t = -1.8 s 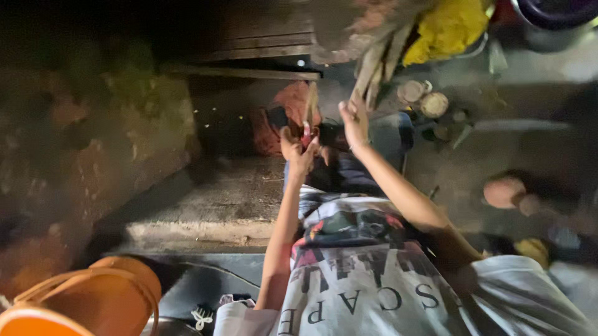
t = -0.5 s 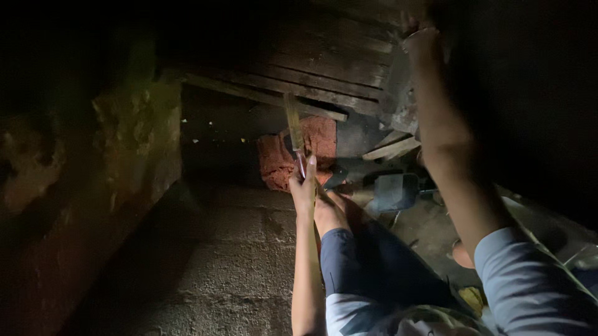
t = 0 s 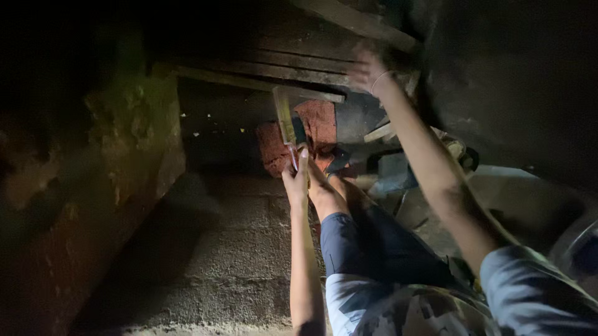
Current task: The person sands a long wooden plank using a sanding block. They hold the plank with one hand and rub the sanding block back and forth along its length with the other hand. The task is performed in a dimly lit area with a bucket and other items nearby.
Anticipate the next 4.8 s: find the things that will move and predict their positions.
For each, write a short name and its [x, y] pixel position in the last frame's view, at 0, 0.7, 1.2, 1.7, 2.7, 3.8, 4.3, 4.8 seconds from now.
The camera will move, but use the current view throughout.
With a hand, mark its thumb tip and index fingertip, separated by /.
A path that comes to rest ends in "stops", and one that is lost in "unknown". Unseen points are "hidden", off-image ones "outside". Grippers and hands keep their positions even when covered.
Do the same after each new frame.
wide paintbrush with red handle: [288, 131] [289, 134] [279, 132] [286, 134] [273, 166] [359, 137] [388, 128] [410, 97]
long wooden plank: [350, 19] [350, 19] [324, 18] [283, 55] [559, 261] outside outside [575, 173]
left hand: [304, 154]/[306, 160] [303, 159]/[304, 166] [295, 156]/[295, 168] [301, 160]/[301, 169] [298, 194]/[301, 194] [349, 189]/[329, 163] [385, 177]/[367, 150] [375, 131]/[370, 98]
right hand: [362, 44]/[364, 53] [354, 37]/[370, 12] [375, 43]/[357, 47] [355, 102]/[349, 99] [422, 57]/[451, 57] [503, 80]/[571, 3] [563, 75]/[556, 19] [495, 64]/[501, 41]

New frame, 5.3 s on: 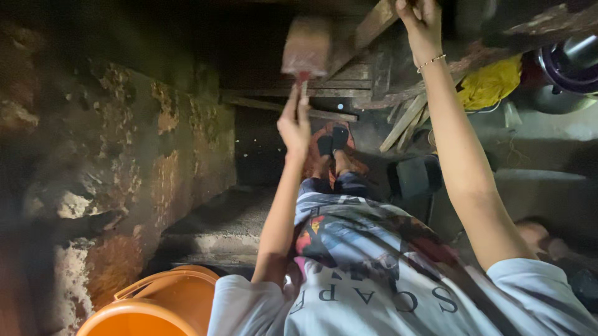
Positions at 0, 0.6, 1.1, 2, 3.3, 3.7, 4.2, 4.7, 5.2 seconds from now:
wide paintbrush with red handle: [305, 62] [335, 57] [309, 29] [322, 29] [310, 45] [309, 79] [315, 84] [324, 86] [306, 69]
long wooden plank: [366, 33] [375, 28] [349, 46] [353, 47] [367, 45] [370, 46] [365, 36] [371, 40] [378, 43]
left hand: [303, 98]/[296, 84] [324, 106]/[319, 89] [296, 76]/[290, 57] [296, 75]/[292, 56] [303, 89]/[297, 75] [303, 105]/[298, 95] [313, 115]/[308, 103] [322, 114]/[317, 105] [317, 99]/[310, 89]
right hand: [402, 4]/[404, 7] [385, 5]/[386, 12] [371, 25]/outside [378, 25]/outside [412, 21]/outside [419, 16]/[419, 8] [400, 3]/[402, 15] unknown

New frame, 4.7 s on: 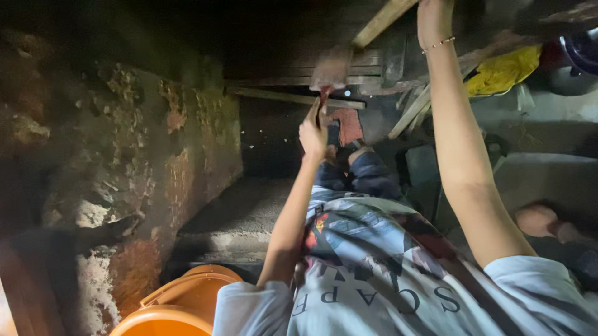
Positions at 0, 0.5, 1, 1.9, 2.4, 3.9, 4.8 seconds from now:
wide paintbrush with red handle: [329, 77] [310, 60] [346, 72] [388, 55] [396, 51] [353, 87] [411, 66]
long wooden plank: [377, 28] [384, 32] [415, 28] [414, 30] [412, 31] [421, 38] [425, 38]
left hand: [327, 107]/[322, 97] [321, 92]/[314, 81] [347, 96]/[342, 85] [361, 88]/[356, 78] [371, 99]/[366, 85] [343, 115]/[338, 104] [369, 108]/[367, 97]

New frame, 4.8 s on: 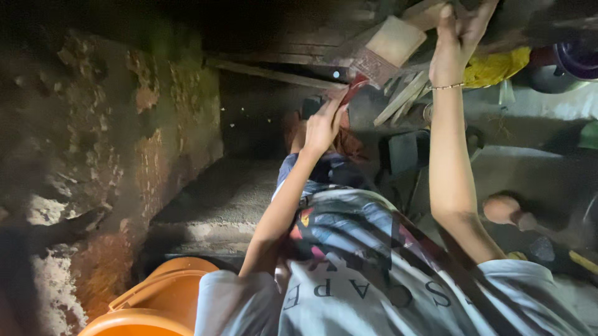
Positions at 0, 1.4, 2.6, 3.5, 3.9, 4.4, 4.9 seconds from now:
wide paintbrush with red handle: [377, 63] [361, 71] [328, 109] [261, 75] [334, 95] [308, 66] [259, 46]
long wooden plank: [392, 34] [401, 52] [356, 125] [359, 101] [375, 92] [371, 89] [364, 93]
left hand: [334, 106]/[333, 94] [341, 118]/[336, 107] [342, 103]/[344, 117] [276, 112]/[281, 115] [300, 108]/[304, 90] [285, 97]/[280, 99] [264, 81]/[267, 67]
right hand: [448, 16]/outside [442, 24]/[498, 20] [375, 175]/[386, 155] [363, 128]/[375, 114] [372, 111]/[386, 93] [385, 123]/[397, 101] [385, 136]/[385, 120]

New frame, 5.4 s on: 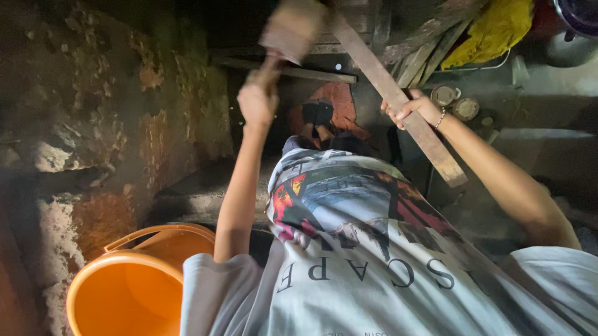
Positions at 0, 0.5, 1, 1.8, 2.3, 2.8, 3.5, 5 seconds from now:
wide paintbrush with red handle: [285, 41] [282, 41] [284, 38] [284, 71] [300, 68] [306, 56] [284, 42] [280, 39]
long wooden plank: [383, 82] [376, 83] [355, 88] [356, 94] [373, 90] [379, 90] [364, 83] [382, 100]
left hand: [272, 80]/[277, 59] [299, 50]/[313, 54] [314, 45]/[314, 57] [283, 98]/[281, 96] [292, 91]/[301, 113] [300, 76]/[306, 95] [285, 58]/[296, 75] [275, 64]/[279, 72]
right hand: [404, 114]/[386, 108] [403, 107]/[373, 105] [390, 109]/[372, 111] [364, 76]/[358, 99] [380, 61]/[369, 76] [387, 71]/[374, 91] [385, 86]/[377, 103] [397, 90]/[376, 117]

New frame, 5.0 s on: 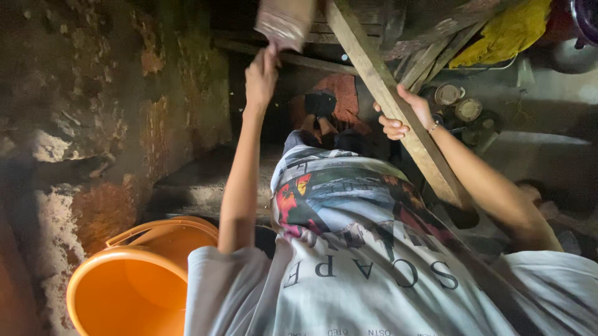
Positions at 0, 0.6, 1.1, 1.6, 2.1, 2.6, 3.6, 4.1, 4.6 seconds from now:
wide paintbrush with red handle: [281, 26] [258, 24] [281, 46] [320, 78] [324, 79] [312, 59] [346, 86] [337, 81] [334, 79]
long wooden plank: [387, 93] [355, 90] [337, 88] [370, 90] [375, 84] [381, 87] [399, 94] [399, 100] [408, 103]
left hand: [276, 53]/[279, 61] [254, 33]/[279, 32] [293, 49]/[312, 54] [299, 101]/[287, 97] [305, 99]/[294, 95] [294, 82]/[285, 81] [323, 109]/[314, 99] [313, 105]/[305, 98] [313, 110]/[308, 95]
right hand: [402, 83]/[380, 111] [375, 107]/[363, 122] [365, 113]/[338, 115] [372, 108]/[364, 95] [371, 100]/[384, 63] [377, 105]/[389, 75] [387, 102]/[396, 82] [382, 111]/[393, 79] [391, 103]/[392, 77]

